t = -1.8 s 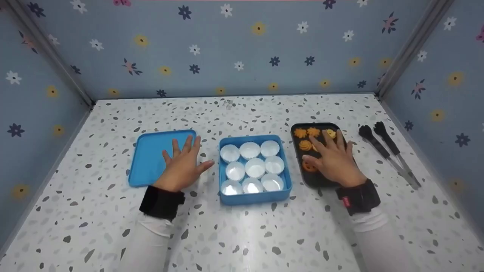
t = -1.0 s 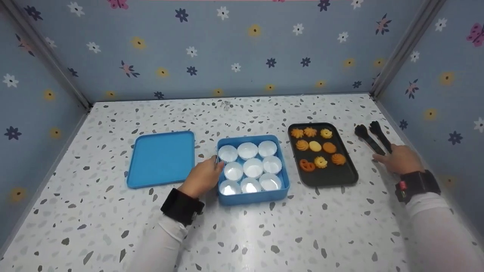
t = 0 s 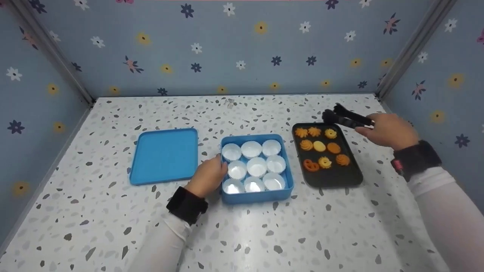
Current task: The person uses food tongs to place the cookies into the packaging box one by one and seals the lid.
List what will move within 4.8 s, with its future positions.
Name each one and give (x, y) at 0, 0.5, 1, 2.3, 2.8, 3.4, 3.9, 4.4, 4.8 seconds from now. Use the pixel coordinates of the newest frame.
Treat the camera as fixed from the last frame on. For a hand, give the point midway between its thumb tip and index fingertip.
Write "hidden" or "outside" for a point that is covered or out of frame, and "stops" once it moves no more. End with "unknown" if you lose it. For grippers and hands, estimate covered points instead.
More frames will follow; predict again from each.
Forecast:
black-tipped metal food tongs: (358, 122) (328, 128) (324, 128) (323, 123) (306, 119) (255, 144) (249, 146) (254, 142) (301, 120)
orange leaf-shaped cookie: (302, 132) hidden hidden hidden hidden (231, 147) (229, 150) (232, 156) (232, 156)
right hand: (355, 120) (325, 129) (322, 132) (331, 120) (309, 122) (257, 141) (250, 145) (255, 140) (301, 121)

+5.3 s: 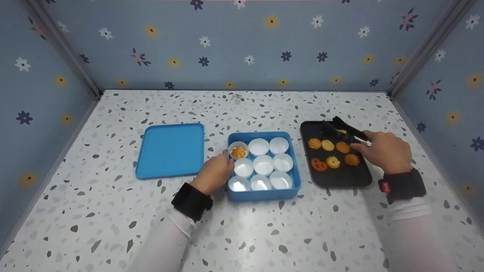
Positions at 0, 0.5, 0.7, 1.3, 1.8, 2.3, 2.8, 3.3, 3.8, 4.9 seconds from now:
black-tipped metal food tongs: (354, 136) (352, 131) (348, 127) (343, 126) (344, 126) (344, 127) (344, 127) (338, 127) (338, 125) (326, 115)
right hand: (350, 136) (350, 132) (349, 131) (346, 128) (348, 126) (346, 126) (347, 126) (341, 125) (343, 121) (326, 112)

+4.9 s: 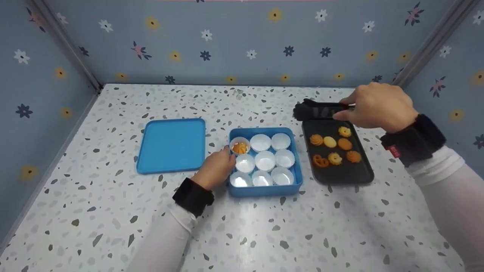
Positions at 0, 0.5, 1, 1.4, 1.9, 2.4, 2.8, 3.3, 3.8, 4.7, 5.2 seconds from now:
black-tipped metal food tongs: (330, 111) (287, 136) (284, 140) (284, 141) (318, 129) (368, 134) (364, 138) (362, 138) (361, 139) (357, 133) (320, 136)
right hand: (330, 108) (287, 135) (283, 139) (282, 140) (319, 129) (367, 135) (363, 138) (359, 142) (358, 145) (357, 135) (323, 137)

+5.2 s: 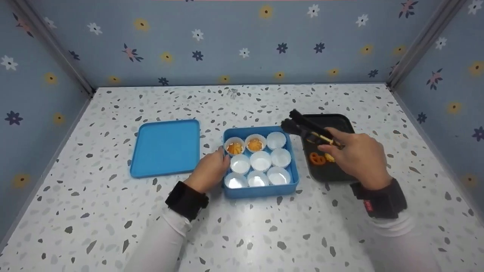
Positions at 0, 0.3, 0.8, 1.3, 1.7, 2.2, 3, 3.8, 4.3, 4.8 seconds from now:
black-tipped metal food tongs: (315, 134) (301, 144) (296, 141) (295, 143) (340, 123) (338, 138) (338, 140) (338, 140) (339, 136) (331, 131)
orange swirl cookie: (312, 137) (312, 137) (312, 137) (312, 137) (312, 137) hidden hidden hidden hidden (295, 123)
right hand: (318, 135) (301, 144) (297, 140) (296, 141) (339, 126) (337, 136) (335, 139) (336, 138) (339, 134) (331, 132)

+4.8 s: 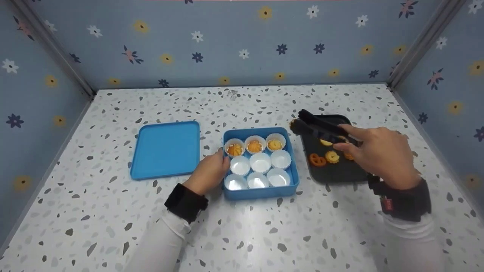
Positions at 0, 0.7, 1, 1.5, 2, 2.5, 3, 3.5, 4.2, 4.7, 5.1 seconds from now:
black-tipped metal food tongs: (331, 132) (268, 164) (267, 164) (269, 163) (333, 126) (352, 137) (354, 143) (351, 141) (350, 135) (345, 129) (322, 136)
orange swirl cookie: (295, 125) (241, 162) (239, 164) (239, 168) stops
pale yellow round cookie: (326, 141) (326, 141) (326, 141) (326, 141) (326, 141) (326, 141) hidden hidden hidden (308, 119) (285, 126)
right hand: (331, 133) (269, 161) (266, 162) (269, 160) (331, 128) (350, 137) (349, 141) (347, 141) (347, 135) (343, 130) (324, 136)

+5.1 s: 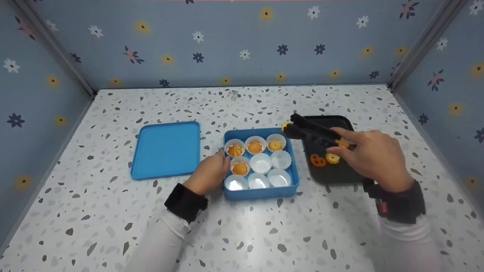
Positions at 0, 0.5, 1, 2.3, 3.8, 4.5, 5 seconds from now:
black-tipped metal food tongs: (322, 137) (291, 157) (287, 163) (347, 129) (363, 143) (356, 135) (346, 132)
pale yellow round cookie: (286, 127) (259, 154) (258, 161) stops
orange round cookie: (343, 143) (343, 143) (343, 143) (343, 143) hidden (321, 127) (309, 122)
right hand: (324, 136) (294, 155) (288, 161) (344, 129) (360, 142) (353, 136) (345, 134)

